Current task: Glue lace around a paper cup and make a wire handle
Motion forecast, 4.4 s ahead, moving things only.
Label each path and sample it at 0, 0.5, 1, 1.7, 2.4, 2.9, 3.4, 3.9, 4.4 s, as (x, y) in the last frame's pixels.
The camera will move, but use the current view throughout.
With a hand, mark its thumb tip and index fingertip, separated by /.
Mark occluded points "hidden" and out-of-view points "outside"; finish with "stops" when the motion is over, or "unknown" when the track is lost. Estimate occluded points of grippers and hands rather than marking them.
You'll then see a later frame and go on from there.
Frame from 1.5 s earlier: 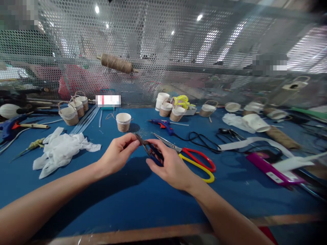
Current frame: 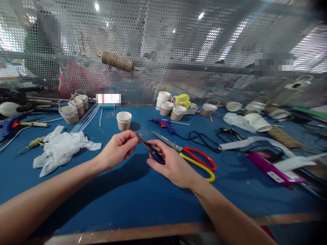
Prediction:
thin silver wire strip: (136, 140) (137, 141) (131, 146) (132, 146) (136, 139) (135, 138) (131, 147) (135, 138) (137, 140)

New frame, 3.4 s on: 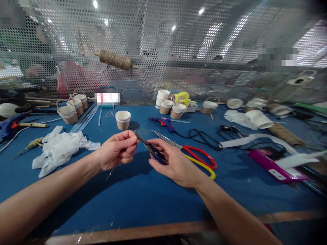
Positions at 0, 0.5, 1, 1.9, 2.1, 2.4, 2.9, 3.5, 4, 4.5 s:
thin silver wire strip: (129, 147) (134, 137) (135, 140) (131, 149) (135, 137) (132, 137) (129, 145) (133, 139) (130, 148) (130, 148)
left hand: (139, 138)/(133, 143) (137, 136)/(135, 140) (139, 137)/(134, 141) (139, 146)/(135, 151) (137, 140)/(135, 141) (133, 138)/(132, 141) (137, 140)/(131, 146) (135, 138)/(136, 143) (141, 139)/(135, 146) (140, 138)/(138, 145)
right hand: (149, 159)/(144, 144) (147, 158)/(144, 144) (150, 157)/(145, 143) (156, 163)/(146, 146) (152, 158)/(147, 145) (146, 158)/(145, 153) (151, 160)/(145, 146) (148, 158)/(145, 150) (151, 159)/(145, 145) (150, 161)/(145, 151)

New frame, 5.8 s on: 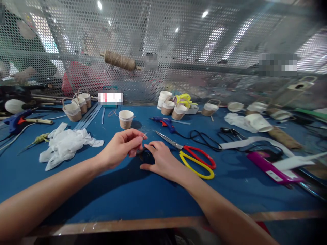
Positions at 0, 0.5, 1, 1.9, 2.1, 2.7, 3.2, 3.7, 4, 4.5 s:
blue-handled pliers: (148, 156) (154, 161) (154, 161) (157, 148) (153, 145) (161, 143) (156, 147) stops
thin silver wire strip: (140, 140) (148, 148) (144, 158) (126, 132) (134, 135) (136, 131) (141, 136) stops
left hand: (147, 139)/(144, 139) (152, 149)/(147, 154) (152, 152)/(146, 157) (135, 130)/(131, 137) (138, 133)/(135, 141) (140, 130)/(137, 134) (144, 137)/(143, 140) (142, 137)/(140, 143) (142, 137)/(142, 140) (142, 138)/(143, 138)
right hand: (142, 164)/(142, 148) (155, 137)/(156, 140) (151, 140)/(151, 141) (150, 140)/(148, 142) (153, 133)/(143, 138) (153, 147)/(149, 142) (151, 151)/(148, 149) (151, 152)/(148, 150) (149, 150)/(147, 144) (151, 150)/(147, 147)

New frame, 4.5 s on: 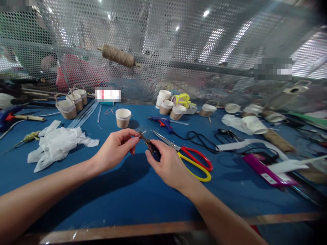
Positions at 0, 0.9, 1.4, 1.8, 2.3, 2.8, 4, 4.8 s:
blue-handled pliers: (153, 149) (154, 149) (153, 149) (153, 149) (152, 149) (167, 143) (153, 149) (152, 151)
left hand: (139, 138)/(140, 139) (141, 139)/(139, 144) (140, 139)/(141, 138) (140, 140)/(141, 138) (138, 139)/(139, 140) (138, 138)/(138, 142) (140, 137)/(137, 141) (135, 139)/(133, 140)
right hand: (148, 151)/(144, 148) (145, 152)/(144, 148) (145, 152)/(143, 150) (145, 151)/(143, 150) (144, 151)/(142, 147) (154, 139)/(153, 133) (143, 152)/(143, 147) (142, 154)/(141, 152)

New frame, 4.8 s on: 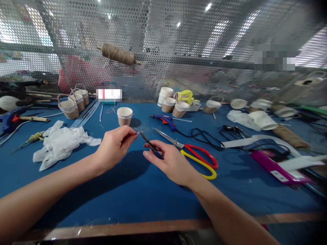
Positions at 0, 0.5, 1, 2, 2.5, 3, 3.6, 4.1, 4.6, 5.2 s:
blue-handled pliers: (155, 149) (156, 148) (153, 148) (153, 148) (155, 148) (153, 149) (156, 147) (156, 147) (157, 144) (154, 165)
thin silver wire strip: (134, 135) (134, 139) (134, 134) (135, 134) (135, 138) (136, 133) (137, 137) (136, 138) (136, 138) (133, 142)
left hand: (137, 137)/(135, 139) (140, 137)/(133, 141) (135, 135)/(136, 139) (135, 135)/(135, 139) (141, 135)/(137, 141) (136, 134)/(135, 139) (141, 136)/(139, 142) (141, 134)/(139, 142) (142, 136)/(141, 143) (143, 140)/(141, 147)
right hand: (144, 152)/(144, 150) (146, 153)/(145, 143) (142, 151)/(142, 150) (142, 150)/(142, 151) (145, 150)/(144, 144) (142, 149)/(142, 151) (145, 150)/(144, 148) (145, 150)/(144, 147) (147, 147)/(145, 144) (142, 146)/(141, 140)

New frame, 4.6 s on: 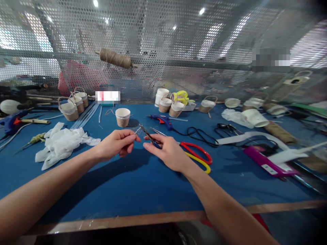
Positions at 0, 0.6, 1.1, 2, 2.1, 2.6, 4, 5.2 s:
blue-handled pliers: (154, 142) (152, 161) stops
thin silver wire strip: (133, 136) (131, 140) (141, 147) (147, 142) (148, 141) (149, 138) (150, 142) (133, 134)
left hand: (140, 134)/(138, 141) (140, 138)/(139, 145) (141, 148)/(143, 156) (141, 146)/(143, 156) (142, 152)/(142, 159) (145, 151)/(143, 158) (150, 160)/(146, 163) (141, 133)/(139, 134)
right hand: (144, 144)/(143, 142) (140, 143)/(139, 138) (154, 129)/(154, 133) (144, 140)/(146, 140) (145, 138)/(147, 139) (146, 139)/(147, 140) (146, 139)/(148, 142) (160, 118)/(160, 118)

